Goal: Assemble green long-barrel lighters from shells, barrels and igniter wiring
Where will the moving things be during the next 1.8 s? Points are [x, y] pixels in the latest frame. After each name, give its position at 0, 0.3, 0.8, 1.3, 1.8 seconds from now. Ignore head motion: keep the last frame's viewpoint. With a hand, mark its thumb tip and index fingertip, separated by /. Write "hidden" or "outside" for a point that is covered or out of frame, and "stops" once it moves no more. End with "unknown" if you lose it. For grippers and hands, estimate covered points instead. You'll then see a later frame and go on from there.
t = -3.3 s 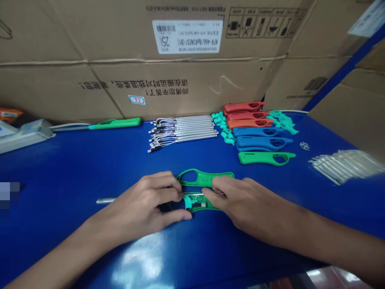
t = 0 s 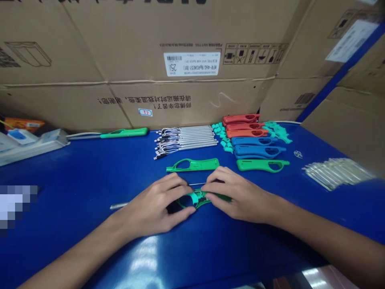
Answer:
green lighter shell with metal barrel and wiring: [197, 199] [197, 198] [197, 197] [194, 202] [190, 211]
clear plastic fuel tank: hidden hidden hidden [336, 185] [217, 184]
left hand: [194, 208]/[197, 197] [189, 207]/[193, 199] [188, 207]/[193, 198] [185, 213]/[188, 205] [185, 221]/[183, 210]
right hand: [209, 195]/[202, 194] [218, 178]/[210, 177] [318, 170]/[321, 172] [324, 179]/[323, 179] [217, 182]/[212, 187]

